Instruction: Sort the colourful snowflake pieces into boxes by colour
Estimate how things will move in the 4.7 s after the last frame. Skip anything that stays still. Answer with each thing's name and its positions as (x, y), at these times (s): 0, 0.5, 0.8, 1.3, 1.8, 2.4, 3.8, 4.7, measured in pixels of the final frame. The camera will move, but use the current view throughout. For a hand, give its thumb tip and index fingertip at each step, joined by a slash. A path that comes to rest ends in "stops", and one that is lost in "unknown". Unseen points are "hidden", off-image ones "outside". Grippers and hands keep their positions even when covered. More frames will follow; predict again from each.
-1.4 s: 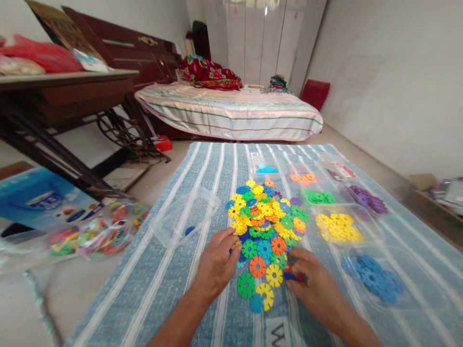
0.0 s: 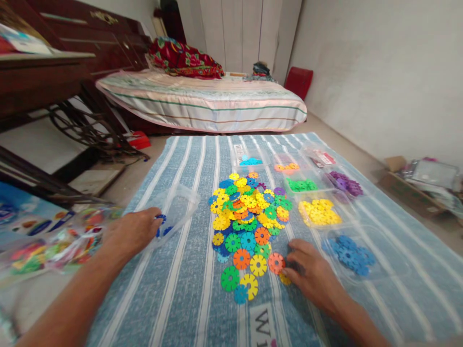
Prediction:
orange snowflake piece: (276, 262) (276, 262) (275, 261) (266, 262) (261, 251) (280, 155) hidden hidden
orange snowflake piece: (262, 235) (262, 235) (262, 235) (262, 235) (262, 235) (262, 235) (260, 244) hidden
left hand: (162, 216)/(159, 219) (160, 213)/(154, 213) (208, 242)/(209, 240) (234, 256)/(233, 251) (236, 259)/(238, 251) (239, 262)/(240, 250) (237, 260)/(233, 261) (235, 256)/(235, 255)
right hand: (288, 269)/(286, 266) (286, 268)/(283, 258) (279, 263)/(278, 262) (274, 259)/(273, 263) (271, 249)/(272, 255) (289, 156)/(291, 153) (264, 241)/(261, 242) (246, 242)/(242, 243)

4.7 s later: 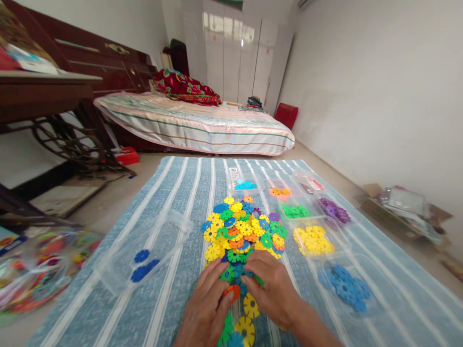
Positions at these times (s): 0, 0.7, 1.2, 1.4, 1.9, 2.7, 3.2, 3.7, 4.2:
orange snowflake piece: (231, 293) (237, 296) (273, 196) (278, 185) hidden hidden hidden hidden hidden
left hand: (232, 294)/(232, 292) (231, 295)/(236, 293) (223, 286)/(226, 278) (219, 284)/(222, 276) (217, 280)/(219, 274) (224, 285)/(222, 270) (224, 287)/(226, 274) (225, 284)/(223, 283) (224, 283)/(222, 288)
right hand: (246, 276)/(242, 277) (244, 289)/(239, 296) (279, 197)/(276, 200) (287, 185)/(286, 185) (273, 280)/(268, 277) (264, 293)/(261, 278) (271, 284)/(267, 285) (270, 283)/(265, 286) (303, 213)/(304, 208)

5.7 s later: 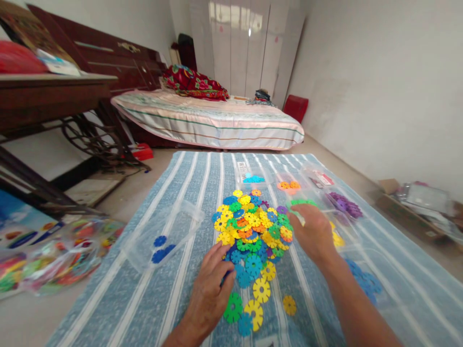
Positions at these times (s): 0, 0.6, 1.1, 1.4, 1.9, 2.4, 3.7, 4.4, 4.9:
green snowflake piece: (232, 307) (232, 307) (237, 299) (240, 297) (237, 296) (238, 283) (299, 205) hidden hidden
left hand: (232, 272)/(235, 272) (221, 270)/(226, 271) (222, 269)/(226, 271) (223, 267)/(227, 268) (224, 266)/(227, 267) (225, 265)/(227, 266) (225, 263)/(226, 263) stops
right hand: (292, 212)/(290, 210) (236, 306)/(236, 307) (241, 310)/(242, 300) (252, 301)/(250, 299) (232, 312)/(236, 292) (242, 293)/(238, 299) (297, 215)/(297, 218) (262, 270)/(259, 260) (266, 269)/(260, 264)

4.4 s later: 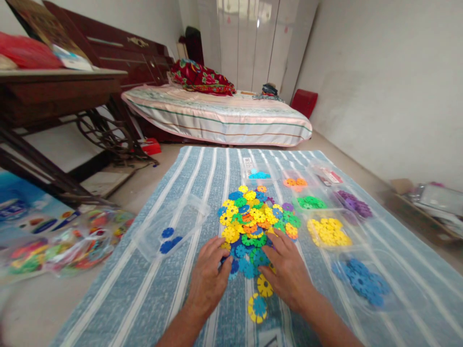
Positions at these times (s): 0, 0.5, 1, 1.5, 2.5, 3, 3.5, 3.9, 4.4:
right hand: (265, 264)/(262, 254) (269, 264)/(263, 259) (265, 197)/(264, 200) (250, 250)/(247, 251) (248, 272)/(245, 268) (249, 275)/(246, 267) (261, 251)/(258, 255) (266, 164)/(265, 164) (264, 225)/(261, 228)

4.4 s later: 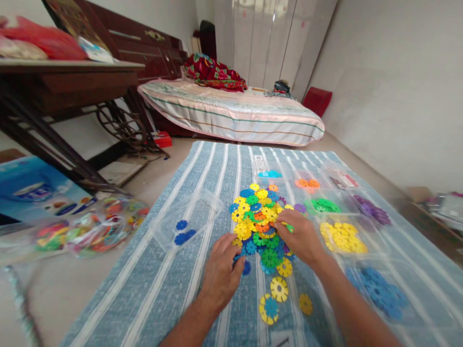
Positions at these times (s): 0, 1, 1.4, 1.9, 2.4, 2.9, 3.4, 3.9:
light blue snowflake piece: (271, 307) (271, 303) (277, 182) hidden hidden hidden hidden hidden
left hand: (240, 256)/(242, 257) (241, 256)/(242, 255) (239, 255)/(241, 255) (241, 257)/(243, 253) (241, 254)/(241, 248) (239, 254)/(241, 249) (243, 258)/(245, 251) (258, 278)/(265, 267)
right hand: (278, 224)/(274, 226) (275, 301)/(271, 303) (279, 189)/(279, 189) (273, 245)/(271, 247) (272, 260)/(269, 255) (312, 214)/(307, 214) (273, 246)/(272, 235) (272, 246)/(270, 235)

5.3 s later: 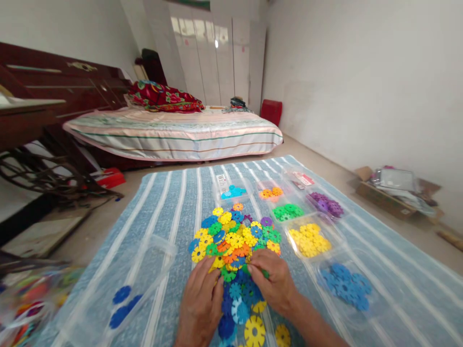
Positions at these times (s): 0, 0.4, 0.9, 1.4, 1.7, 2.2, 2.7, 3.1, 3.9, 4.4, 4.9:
left hand: (219, 281)/(221, 275) (214, 280)/(217, 273) (211, 276)/(206, 262) (214, 279)/(211, 264) (214, 280)/(213, 266) (215, 280)/(216, 269) (215, 282)/(217, 270) (218, 284)/(222, 270) (221, 285)/(226, 274) stops
right hand: (252, 268)/(247, 275) (277, 215)/(275, 210) (242, 261)/(242, 253) (240, 269)/(239, 269) (237, 273)/(239, 268) (246, 248)/(245, 253) (243, 230)/(244, 234) (260, 280)/(256, 279) (260, 284)/(254, 275) (267, 281)/(256, 277) (264, 282)/(253, 275)

